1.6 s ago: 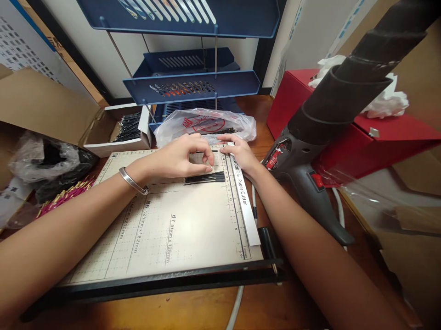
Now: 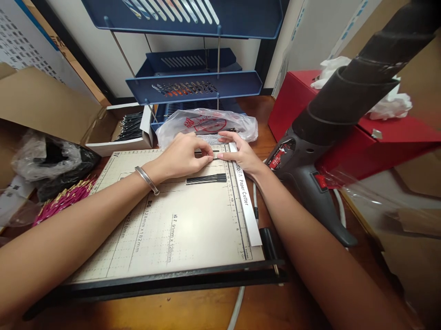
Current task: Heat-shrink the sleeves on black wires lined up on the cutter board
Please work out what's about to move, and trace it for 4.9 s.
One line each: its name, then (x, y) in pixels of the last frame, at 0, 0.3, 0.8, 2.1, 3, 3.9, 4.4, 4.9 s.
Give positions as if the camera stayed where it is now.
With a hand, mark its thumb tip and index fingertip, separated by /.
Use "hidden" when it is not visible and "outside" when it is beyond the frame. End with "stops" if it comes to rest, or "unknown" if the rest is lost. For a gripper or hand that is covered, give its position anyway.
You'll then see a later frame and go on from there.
left hand: (212, 158)/(211, 161) (214, 158)/(211, 161) (207, 142)/(205, 152) (209, 154)/(205, 158) (211, 153)/(207, 157) stops

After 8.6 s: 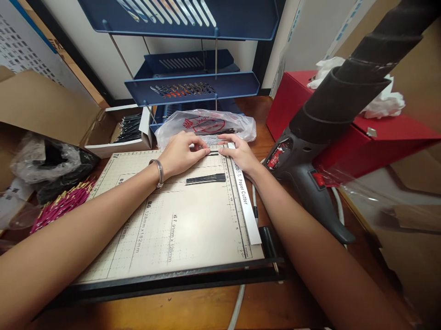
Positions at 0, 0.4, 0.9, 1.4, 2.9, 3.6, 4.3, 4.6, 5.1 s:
black wire with sleeve: hidden hidden hidden (209, 174) (206, 160) (208, 159) stops
left hand: (210, 150)/(206, 153) (209, 150)/(206, 153) (207, 146)/(205, 149) (213, 169)/(213, 174) (206, 160)/(203, 163) (208, 158)/(206, 161) stops
right hand: (217, 152)/(217, 138) (218, 151)/(216, 138) (220, 149)/(219, 137) (224, 154)/(228, 136) (219, 155)/(220, 136) stops

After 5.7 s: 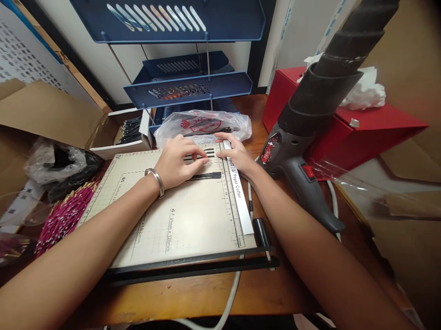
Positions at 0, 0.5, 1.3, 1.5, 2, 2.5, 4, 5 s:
black wire with sleeve: hidden (205, 172) (205, 161) stops
left hand: (207, 159)/(205, 163) (206, 170)/(204, 175) (202, 160)/(200, 165) (204, 161)/(202, 165) stops

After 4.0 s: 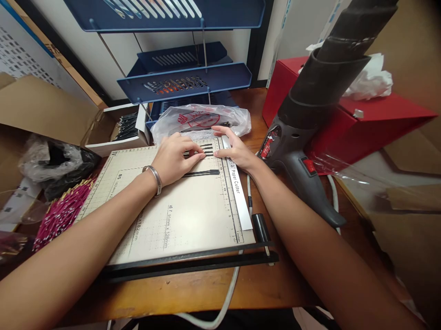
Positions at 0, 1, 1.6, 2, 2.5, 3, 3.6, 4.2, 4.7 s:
left hand: (204, 154)/(202, 158) (204, 155)/(202, 159) (204, 139)/(202, 142) (206, 142)/(204, 145) (207, 143)/(204, 146) (207, 143)/(204, 146) (207, 144)/(205, 146) (207, 144)/(204, 146) (198, 140)/(199, 143)
right hand: (214, 156)/(211, 129) (215, 154)/(211, 130) (213, 144)/(214, 132) stops

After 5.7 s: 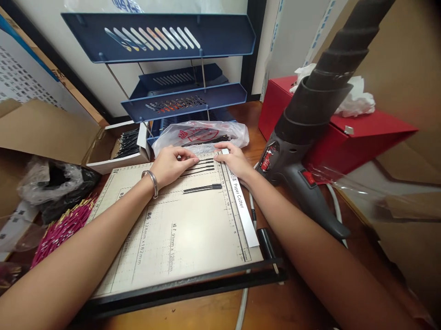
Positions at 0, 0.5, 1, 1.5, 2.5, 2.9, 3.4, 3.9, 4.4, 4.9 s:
black wire with sleeve: hidden hidden hidden (203, 186) (203, 178) stops
left hand: (199, 159)/(196, 162) (199, 160)/(195, 162) (199, 159)/(195, 162) (204, 176)/(203, 181) (203, 177)/(201, 181) (203, 176)/(202, 180) stops
right hand: (213, 158)/(214, 147) (213, 158)/(214, 147) (213, 158)/(214, 147) (215, 157)/(214, 147) (218, 161)/(222, 144) (216, 174)/(220, 143) stops

